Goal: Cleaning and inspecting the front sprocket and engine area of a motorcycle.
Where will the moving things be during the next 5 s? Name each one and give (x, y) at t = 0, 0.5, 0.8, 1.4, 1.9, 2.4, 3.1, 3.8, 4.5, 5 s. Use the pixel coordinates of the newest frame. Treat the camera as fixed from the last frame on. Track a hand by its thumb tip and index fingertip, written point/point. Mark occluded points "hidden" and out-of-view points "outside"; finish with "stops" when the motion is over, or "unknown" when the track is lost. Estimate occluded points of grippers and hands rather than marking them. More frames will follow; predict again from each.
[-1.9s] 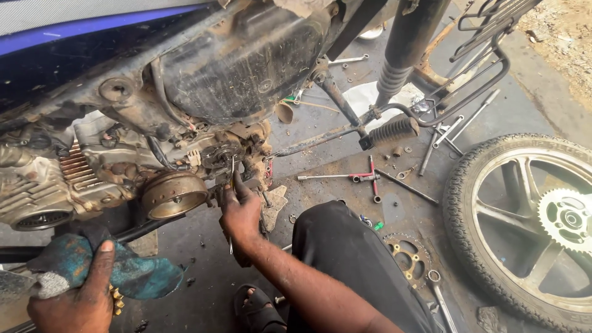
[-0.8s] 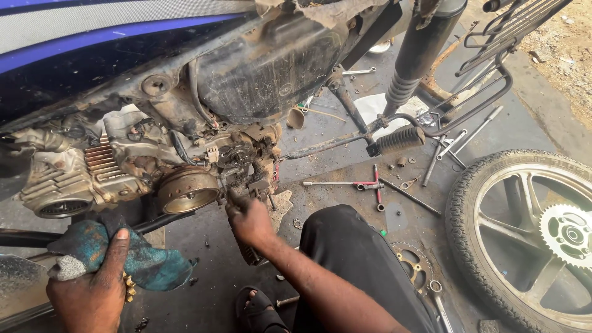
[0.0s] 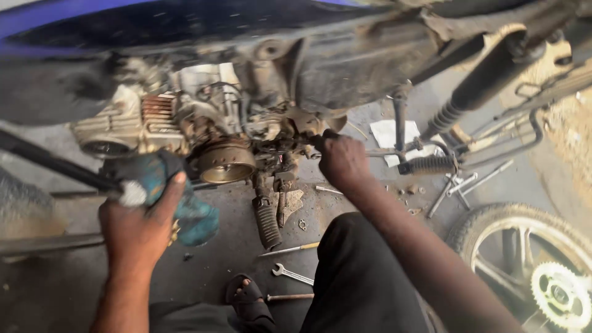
teal cleaning rag: (166, 196) (171, 191) (170, 191) (159, 191) (165, 198) (174, 186) (263, 217) (299, 142) (286, 145) (286, 151)
small gold sprocket: (174, 231) hidden hidden hidden hidden (176, 217) (242, 242) (213, 250) (209, 250) (207, 250)
thin yellow screwdriver: (288, 147) (322, 121) (318, 122) hidden hidden hidden (291, 230) (288, 242) stops
left hand: (180, 177)/(164, 170) (186, 171)/(171, 187) (184, 172)/(169, 188) (166, 168)/(150, 183) (174, 171)/(158, 188) (192, 176)/(171, 179) (276, 208)/(275, 198) (250, 217)/(223, 208) (248, 223)/(222, 222) (244, 224)/(219, 226)
right hand: (330, 153)/(318, 146) (322, 135)/(304, 131) (314, 142)/(297, 134) (311, 147)/(297, 146) (312, 151)/(302, 146) (319, 145)/(304, 136) (276, 245)/(283, 200) (277, 153)/(285, 145) (275, 156)/(282, 140) (298, 141)/(299, 147)

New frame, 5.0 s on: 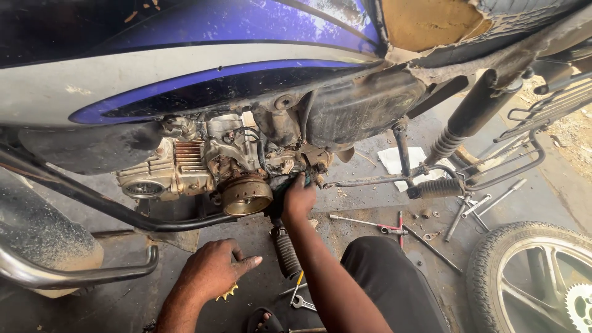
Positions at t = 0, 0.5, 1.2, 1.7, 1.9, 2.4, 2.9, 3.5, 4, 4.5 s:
teal cleaning rag: (290, 185) (290, 190) (292, 196) (285, 190) (275, 212) (306, 184) (298, 196) (295, 189) (327, 182) (292, 195)
small gold sprocket: (227, 291) (226, 294) (224, 292) (229, 283) (227, 283) (222, 272) (230, 279) (227, 274) (230, 277) (232, 273)
left hand: (259, 262)/(236, 266) (259, 263)/(234, 270) (258, 261)/(234, 268) (255, 255)/(235, 259) (247, 257)/(230, 264) (240, 241)/(229, 246) (247, 249)/(234, 255) (247, 248)/(233, 251) stops
right hand: (301, 175)/(302, 180) (293, 189)/(303, 179) (296, 188)/(303, 183) (302, 164)/(295, 171) (288, 184)/(280, 184) (294, 198)/(304, 190) (310, 193)/(317, 188) (287, 202)/(295, 195) (322, 180)/(335, 172) (294, 208)/(300, 206)

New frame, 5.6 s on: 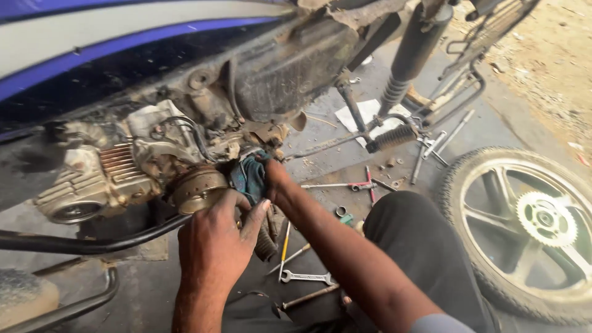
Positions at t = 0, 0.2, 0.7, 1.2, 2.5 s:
teal cleaning rag: (250, 178) (286, 208) (317, 191) (299, 189) (244, 187)
small gold sprocket: hidden hidden (205, 300) outside (275, 296)
left hand: (266, 205)/(244, 211) (270, 193)/(249, 201) (179, 248)/(176, 257) (299, 315)/(295, 323) (265, 269)/(271, 273)
right hand: (251, 159)/(241, 168) (265, 194)/(263, 193) (319, 162)/(312, 166) (319, 156)/(300, 168) (257, 204)/(256, 193)

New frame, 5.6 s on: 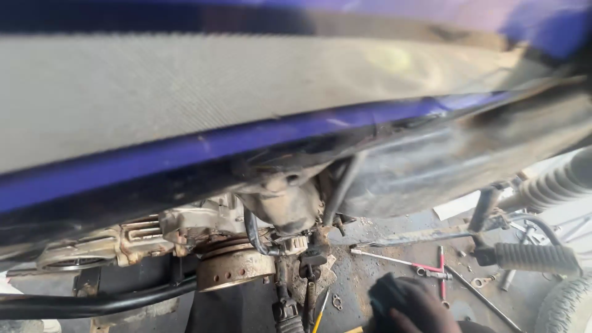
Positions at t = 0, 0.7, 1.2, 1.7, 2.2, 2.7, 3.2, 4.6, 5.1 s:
teal cleaning rag: (390, 296) (312, 267) outside outside stops
red T-handle socket wrench: (412, 265) (412, 265) (412, 265) (412, 265) (412, 265) (412, 265) (412, 265) (480, 314) outside
right hand: (391, 315)/(390, 286) (334, 314)/(317, 287) outside outside outside outside outside (537, 313)/(522, 326) outside

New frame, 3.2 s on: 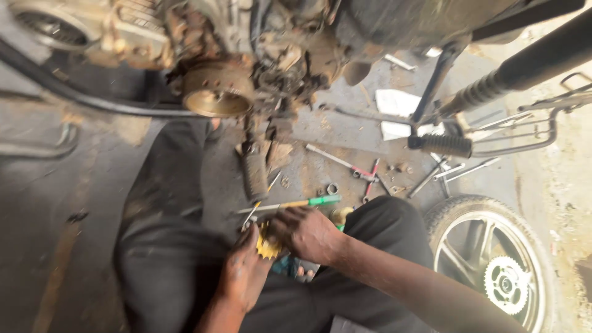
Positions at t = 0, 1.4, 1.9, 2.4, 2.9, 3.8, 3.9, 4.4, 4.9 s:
small gold sprocket: (268, 240) (227, 229) (181, 246) (153, 262) (161, 271) (172, 256) (167, 265) (161, 268) (146, 273)
red T-handle socket wrench: (352, 167) (396, 193) (382, 222) (379, 226) (358, 252) (354, 277) (349, 277) (344, 270) (339, 282)
left hand: (249, 228)/(272, 217) (191, 213)/(232, 207) (133, 234)/(180, 215) (91, 256)/(147, 223) (99, 270)/(183, 235) (124, 250)/(174, 229) (113, 263)/(171, 239) (112, 272)/(190, 237) (89, 270)/(150, 241)
right hand: (283, 243)/(272, 227) (434, 195)/(421, 208) (428, 235)/(413, 237) (406, 233)/(402, 230) (397, 256)/(395, 263) (394, 284)/(396, 276) (387, 284)/(390, 281) (386, 284)/(374, 276) (379, 286)/(373, 283)

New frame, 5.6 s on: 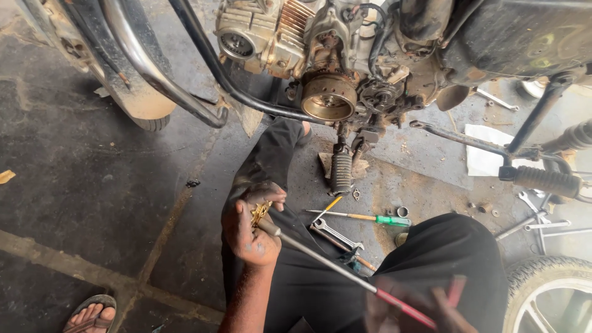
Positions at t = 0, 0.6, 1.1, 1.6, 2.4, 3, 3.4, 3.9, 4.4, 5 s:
small gold sprocket: (260, 214) (304, 232) (310, 235) (314, 235) (314, 234) (311, 229) (310, 229) (316, 226) (321, 224) (330, 232)
red T-handle socket wrench: (379, 268) (368, 223) (366, 222) (372, 219) (370, 214) (373, 214) (384, 208) (403, 231) (434, 235) (428, 212)
left hand: (239, 229)/(245, 195) (283, 209)/(309, 210) (287, 209)/(316, 211) (307, 217)/(319, 211) (307, 215)/(318, 210) (301, 211)/(314, 205) (302, 211)/(315, 205) (294, 204)/(324, 197) (284, 202)/(328, 184) (305, 210)/(340, 196)

